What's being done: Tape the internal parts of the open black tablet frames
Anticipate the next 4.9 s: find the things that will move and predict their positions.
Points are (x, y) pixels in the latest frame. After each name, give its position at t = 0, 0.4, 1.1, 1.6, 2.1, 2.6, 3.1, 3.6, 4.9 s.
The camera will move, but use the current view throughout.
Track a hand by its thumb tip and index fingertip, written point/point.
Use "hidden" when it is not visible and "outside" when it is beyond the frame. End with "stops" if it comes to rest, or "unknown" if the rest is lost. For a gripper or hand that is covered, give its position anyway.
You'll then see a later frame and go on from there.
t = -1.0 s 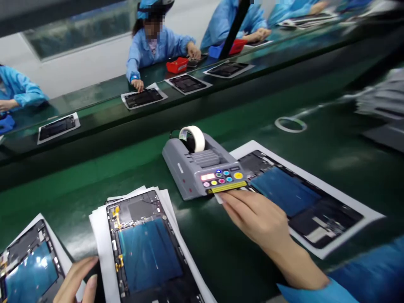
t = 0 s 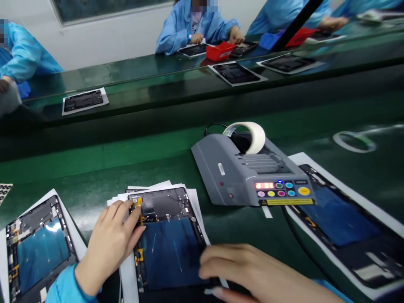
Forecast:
white tape strip: (267, 212) (267, 212) (267, 212) (267, 212) (267, 212) (267, 212) (267, 228) (157, 250) (153, 245)
left hand: (141, 226)/(140, 211) (140, 217)/(142, 204) (140, 216)/(144, 206) (140, 218)/(143, 209) (138, 216)/(141, 206) (139, 215)/(143, 201) (137, 218)/(139, 206) (139, 231)/(144, 222) (138, 232)/(145, 221)

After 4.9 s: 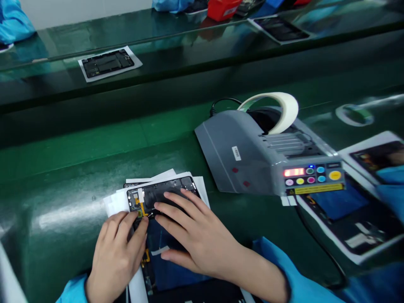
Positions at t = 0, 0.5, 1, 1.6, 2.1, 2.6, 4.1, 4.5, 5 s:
white tape strip: (160, 251) (153, 245) (151, 242) (158, 247) (150, 212) (145, 213) (150, 213) (148, 208) (148, 208)
white tape strip: (292, 200) (292, 200) (292, 200) (292, 200) (292, 200) (292, 200) (292, 200) (292, 200) (338, 224)
left hand: (139, 234)/(147, 219) (138, 234)/(146, 220) (137, 233)/(145, 218) (142, 237)/(146, 220) (148, 241)/(147, 220) (148, 241)/(148, 220) (149, 238)/(147, 215) (144, 231)/(150, 210) (150, 232)/(151, 210)
right hand: (158, 252)/(155, 218) (151, 246)/(148, 212) (151, 244)/(148, 209) (155, 249)/(146, 214) (154, 217)/(146, 207) (153, 216)/(148, 216) (169, 217)/(154, 210) (290, 217)/(344, 212) (336, 228)/(335, 235)

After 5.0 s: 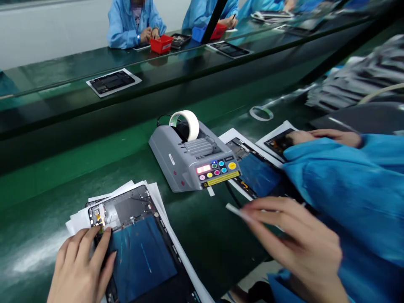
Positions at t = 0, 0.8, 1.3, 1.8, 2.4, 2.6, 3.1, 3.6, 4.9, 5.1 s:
white tape strip: (235, 210) (154, 225) (157, 226) (151, 225) (153, 225) (152, 223) (154, 218) (154, 218) (173, 249) (164, 240)
left hand: (111, 250)/(111, 228) (141, 215)/(143, 213) (132, 213)/(139, 211) (140, 211)/(145, 208) (145, 215)/(145, 206) (142, 219)/(146, 207) (142, 220)/(146, 207) (141, 220)/(145, 207) (155, 208)/(149, 210) (150, 207)/(147, 213)
right hand: (236, 213)/(233, 220) (160, 219)/(149, 202) (163, 220)/(152, 204) (153, 223)/(147, 202) (156, 218)/(150, 206) (156, 216)/(150, 207) (159, 215)/(147, 206) (160, 215)/(147, 206) (178, 241)/(168, 233) (169, 234)/(160, 219)

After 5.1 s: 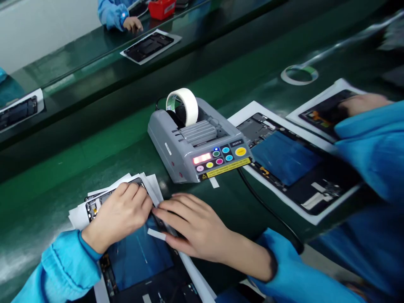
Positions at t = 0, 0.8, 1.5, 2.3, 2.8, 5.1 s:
white tape strip: (157, 235) (148, 230) (138, 195) (141, 199) (144, 207) hidden
white tape strip: (214, 182) (214, 182) (214, 182) (214, 182) (214, 182) (101, 217)
left hand: (144, 202)/(142, 207) (132, 219)/(139, 203) (133, 216)/(140, 201) (133, 217)/(139, 202) (95, 236)/(91, 233) unknown
right hand: (162, 229)/(154, 213) (150, 223)/(141, 206) (146, 197)/(140, 193) (150, 203)/(143, 200) (155, 226)/(148, 214) (104, 220)/(104, 215)

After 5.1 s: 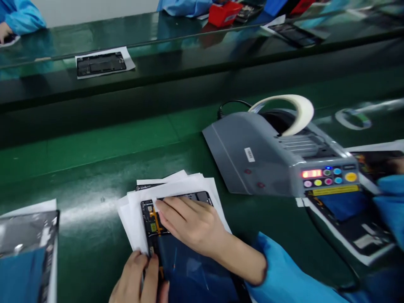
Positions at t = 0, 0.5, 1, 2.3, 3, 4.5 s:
white tape strip: (307, 202) (307, 202) (307, 202) (307, 202) (219, 270) (176, 266)
right hand: (161, 209)/(156, 204) (163, 213)/(156, 207) (164, 215)/(154, 204) (302, 204)/(328, 203) (240, 263)/(217, 247) (175, 264)/(160, 225)

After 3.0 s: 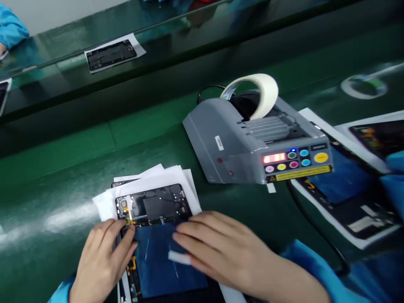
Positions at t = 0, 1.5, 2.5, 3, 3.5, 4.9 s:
white tape strip: (179, 258) (146, 255) (134, 223) (135, 222) (141, 220) hidden
white tape strip: (271, 188) (271, 188) (271, 188) (271, 188) (271, 188) (187, 237)
left hand: (129, 240)/(133, 226) (130, 242)/(136, 226) (129, 244)/(137, 227) (131, 240)/(134, 222) (130, 240)/(133, 222) (169, 210)/(173, 207)
right hand: (191, 251)/(177, 237) (144, 253)/(134, 219) (141, 224)/(140, 225) (143, 224)/(139, 221) unknown

